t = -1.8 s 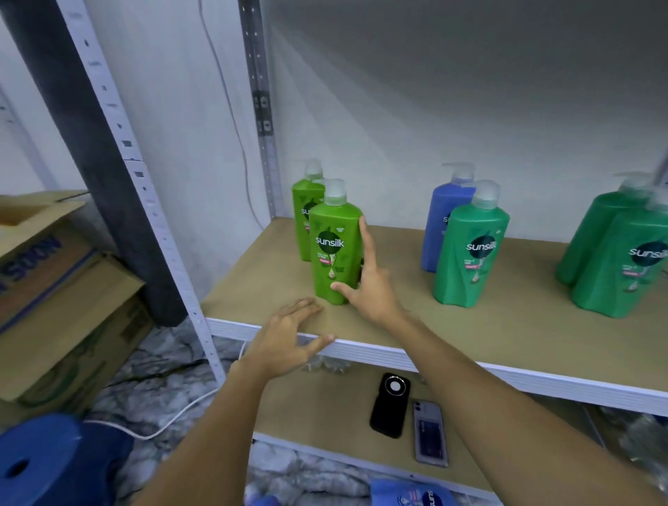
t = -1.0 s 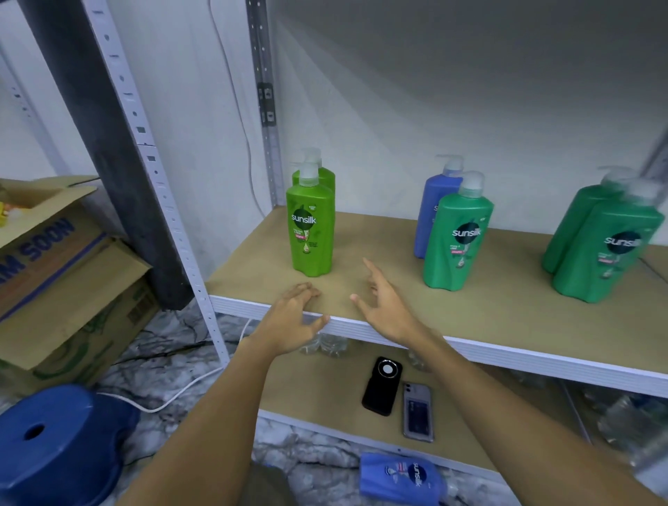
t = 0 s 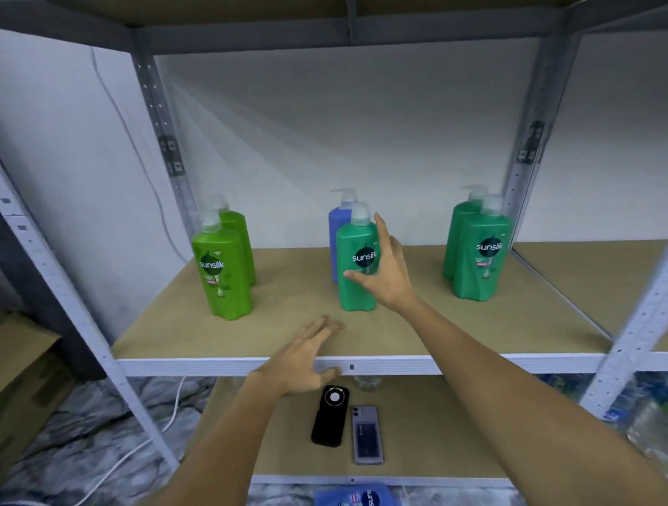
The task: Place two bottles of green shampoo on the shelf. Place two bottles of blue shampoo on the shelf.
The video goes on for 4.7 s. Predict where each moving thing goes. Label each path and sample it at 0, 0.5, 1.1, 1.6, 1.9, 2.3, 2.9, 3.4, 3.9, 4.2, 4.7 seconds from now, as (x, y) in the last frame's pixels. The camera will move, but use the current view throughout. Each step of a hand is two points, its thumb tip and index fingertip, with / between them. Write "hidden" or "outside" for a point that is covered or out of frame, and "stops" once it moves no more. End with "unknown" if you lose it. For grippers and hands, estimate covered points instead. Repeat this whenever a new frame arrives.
teal green Sunsilk pump bottle: (357, 264) (364, 264) (402, 276) (482, 281) (494, 280) stops
left hand: (341, 366)/(342, 322) (348, 363)/(348, 324) (388, 370)/(385, 327) (448, 365)/(448, 328) (452, 360)/(450, 328) (442, 381)/(439, 347) (339, 476)/(334, 437) outside outside outside outside
right hand: (346, 275)/(376, 217) (348, 275)/(375, 229) (394, 285)/(422, 236) (473, 291)/(513, 238) (490, 293)/(536, 244) (487, 342)/(523, 302) (391, 456)/(408, 404) outside/(358, 472) outside/(353, 492) outside/(351, 487) (330, 502)/(352, 488)

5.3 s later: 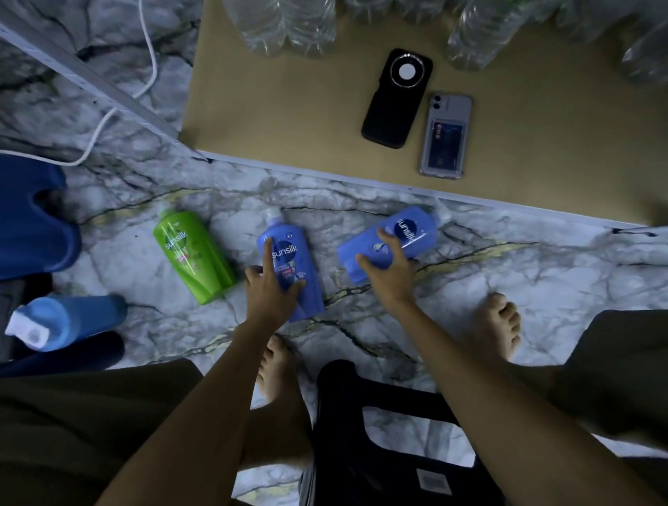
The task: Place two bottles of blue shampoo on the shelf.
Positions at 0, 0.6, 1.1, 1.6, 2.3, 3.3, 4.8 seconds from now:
blue Sunsilk pump bottle: (290, 269) (316, 274) (330, 299) (333, 287) hidden hidden hidden
blue Sunsilk pump bottle: (389, 243) (380, 261) (381, 290) (400, 274) hidden hidden hidden
left hand: (305, 281)/(271, 240) (326, 289)/(291, 232) (335, 315)/(320, 258) (339, 306)/(328, 232) unknown
right hand: (360, 255)/(377, 233) (364, 268)/(416, 226) (369, 310)/(396, 245) (391, 316)/(420, 217) unknown

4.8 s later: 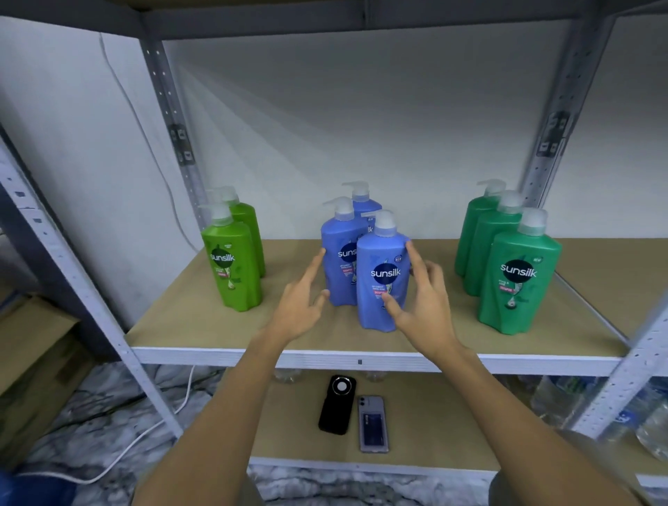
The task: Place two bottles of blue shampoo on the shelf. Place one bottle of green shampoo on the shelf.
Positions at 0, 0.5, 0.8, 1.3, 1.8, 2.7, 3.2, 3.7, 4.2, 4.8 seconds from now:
lime green Sunsilk pump bottle: outside outside outside outside outside outside (137, 474) (207, 341) (257, 291) (248, 288)
left hand: (327, 291)/(323, 248) (266, 401)/(266, 367) (199, 468)/(195, 432) outside outside outside outside/(120, 492) (199, 406)/(199, 370) (230, 358)/(232, 336) (221, 349)/(227, 325)
right hand: (384, 295)/(412, 244) (321, 373)/(334, 329) (232, 439)/(248, 386) outside/(193, 498) outside outside/(170, 493) (142, 501)/(152, 409) (206, 366)/(227, 274) (251, 315)/(282, 243) (254, 313)/(273, 245)

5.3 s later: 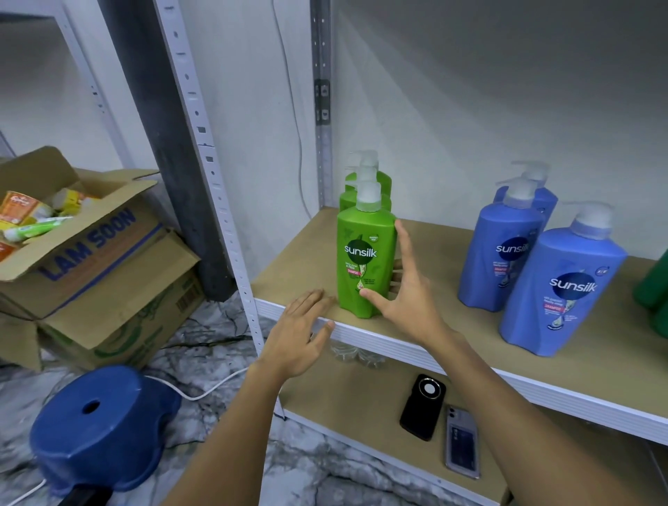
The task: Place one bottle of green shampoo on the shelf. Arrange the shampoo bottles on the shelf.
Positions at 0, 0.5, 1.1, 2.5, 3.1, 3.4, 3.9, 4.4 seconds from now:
left hand: (331, 320)/(332, 296) (334, 317)/(329, 291) (394, 322)/(397, 294) unknown
right hand: (361, 291)/(397, 222) (360, 288)/(393, 225) (471, 280)/(488, 242) unknown

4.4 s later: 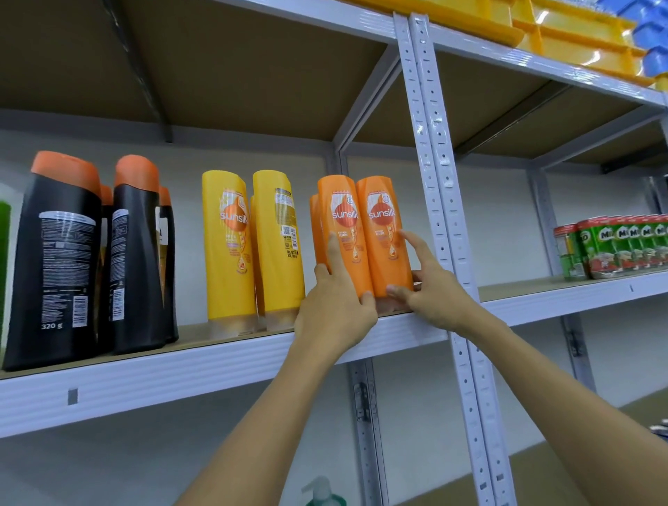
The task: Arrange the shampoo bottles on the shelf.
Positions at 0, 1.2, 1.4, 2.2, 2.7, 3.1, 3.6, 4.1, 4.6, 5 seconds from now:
orange Sunsilk bottle: (344, 240) (343, 242) (343, 242) (341, 242) (341, 241) (341, 241) (341, 241) (343, 241) (340, 241) (331, 245)
orange Sunsilk bottle: (385, 241) (381, 244) (382, 244) (381, 245) (380, 245) (381, 245) (379, 244) (381, 244) (378, 242) (348, 242)
left hand: (370, 284)/(332, 229) (370, 295)/(329, 234) (371, 295)/(330, 233) (370, 289)/(335, 231) (371, 289)/(336, 231) (369, 288)/(335, 232) (368, 288)/(335, 231) (371, 289)/(337, 231) (364, 287)/(346, 238) (257, 254)/(249, 209)
right hand: (384, 287)/(397, 231) (380, 293)/(394, 234) (381, 293)/(393, 234) (380, 294)/(389, 233) (380, 294)/(390, 233) (380, 295)/(389, 234) (378, 294)/(388, 235) (381, 292)/(391, 234) (378, 275)/(398, 231) (307, 228)/(331, 185)

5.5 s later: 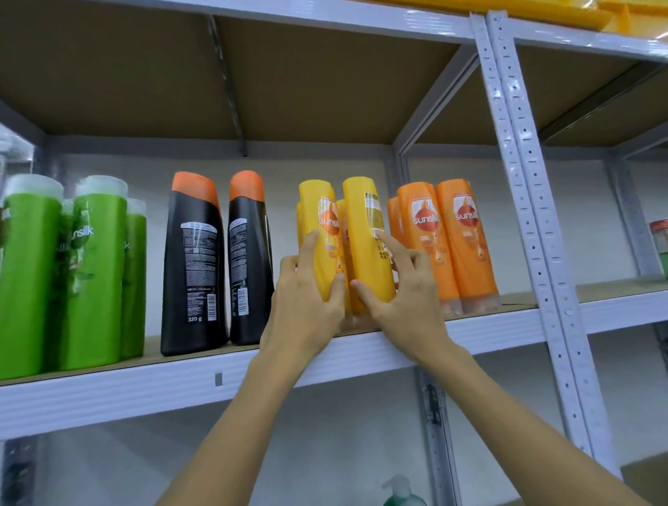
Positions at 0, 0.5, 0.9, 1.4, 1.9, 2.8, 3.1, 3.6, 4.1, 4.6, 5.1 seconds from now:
yellow Sunsilk bottle: (323, 246) (322, 250) (322, 251) (323, 252) (324, 252) (325, 253) (324, 253) (324, 253) (324, 254) (324, 253) (312, 229)
left hand: (340, 271)/(314, 225) (340, 276)/(309, 226) (336, 279)/(311, 228) (339, 284)/(311, 232) (345, 291)/(311, 235) (349, 299)/(310, 237) (351, 301)/(311, 238) (352, 304)/(309, 240) (351, 305)/(308, 240) (344, 296)/(314, 237) (207, 296)/(197, 251)
right hand: (355, 279)/(384, 230) (364, 276)/(386, 233) (368, 278)/(388, 233) (368, 287)/(384, 236) (366, 303)/(384, 240) (365, 307)/(384, 241) (365, 307)/(383, 241) (363, 307)/(383, 241) (363, 309)/(384, 241) (363, 295)/(392, 239) (260, 272)/(290, 219)

